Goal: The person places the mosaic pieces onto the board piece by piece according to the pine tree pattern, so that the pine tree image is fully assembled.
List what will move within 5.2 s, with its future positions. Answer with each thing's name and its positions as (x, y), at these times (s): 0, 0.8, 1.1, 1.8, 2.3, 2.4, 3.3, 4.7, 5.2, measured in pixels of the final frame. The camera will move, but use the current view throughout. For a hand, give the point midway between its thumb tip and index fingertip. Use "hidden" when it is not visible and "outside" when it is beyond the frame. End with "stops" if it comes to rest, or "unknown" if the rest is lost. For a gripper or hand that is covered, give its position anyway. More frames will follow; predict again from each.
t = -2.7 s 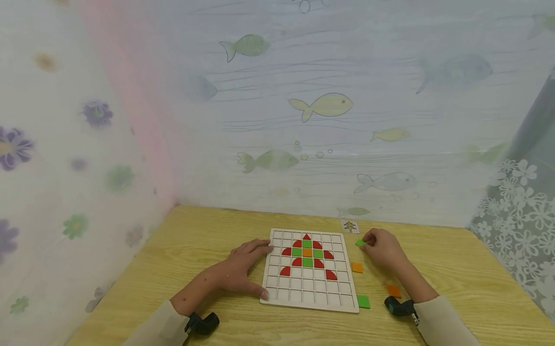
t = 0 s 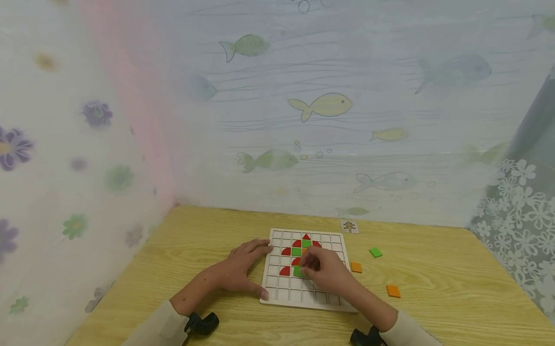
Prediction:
green square mosaic tile: (363, 302) (363, 302) (363, 302) (363, 302) (363, 302) (363, 302) (365, 301) (336, 276) (321, 272)
right hand: (298, 268) (296, 271) (295, 271) (321, 273) (345, 281) (349, 284) (358, 301) (333, 273) (320, 267)

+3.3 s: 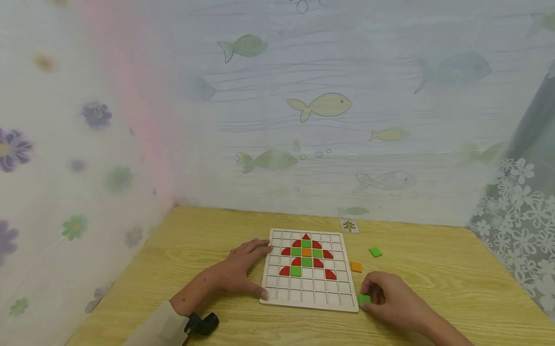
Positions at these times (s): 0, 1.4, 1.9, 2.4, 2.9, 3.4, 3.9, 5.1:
green square mosaic tile: (364, 300) (336, 276) (321, 272) stops
right hand: (358, 301) (333, 272) (320, 266) (316, 269) (317, 269) (330, 261) (349, 259) (353, 267)

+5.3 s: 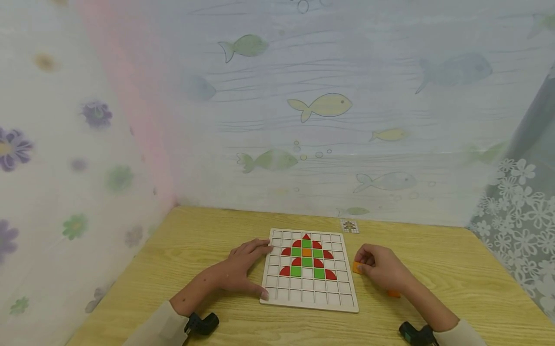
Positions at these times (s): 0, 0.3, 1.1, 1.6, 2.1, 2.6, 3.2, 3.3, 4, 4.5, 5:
orange square mosaic tile: (356, 267) (355, 267) (324, 267) (310, 269) (307, 273) stops
right hand: (354, 266) (352, 264) (322, 263) (308, 265) (305, 268) (304, 269) (321, 261) (327, 259) (361, 244) (372, 248) (371, 252)

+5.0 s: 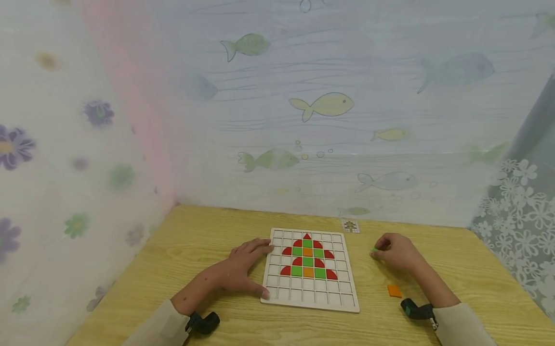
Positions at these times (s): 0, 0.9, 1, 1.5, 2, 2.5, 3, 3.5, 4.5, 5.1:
green square mosaic tile: (376, 251) (365, 253) (361, 254) (344, 257) (325, 265) (311, 274) (310, 281) stops
right hand: (372, 252) (363, 249) (359, 250) (343, 254) (324, 261) (311, 271) (308, 277) (308, 279) (364, 278) (384, 290)

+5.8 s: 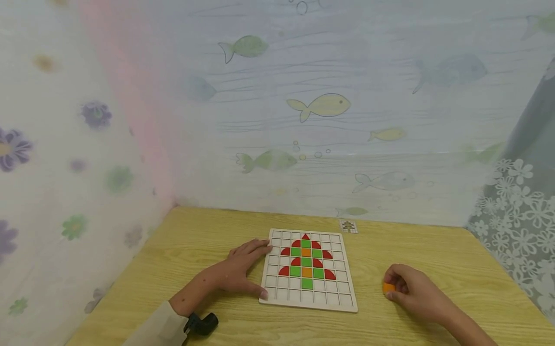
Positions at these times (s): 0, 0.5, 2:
orange square mosaic tile: (388, 288) (370, 288) (307, 295)
right hand: (381, 289) (366, 284) (305, 289)

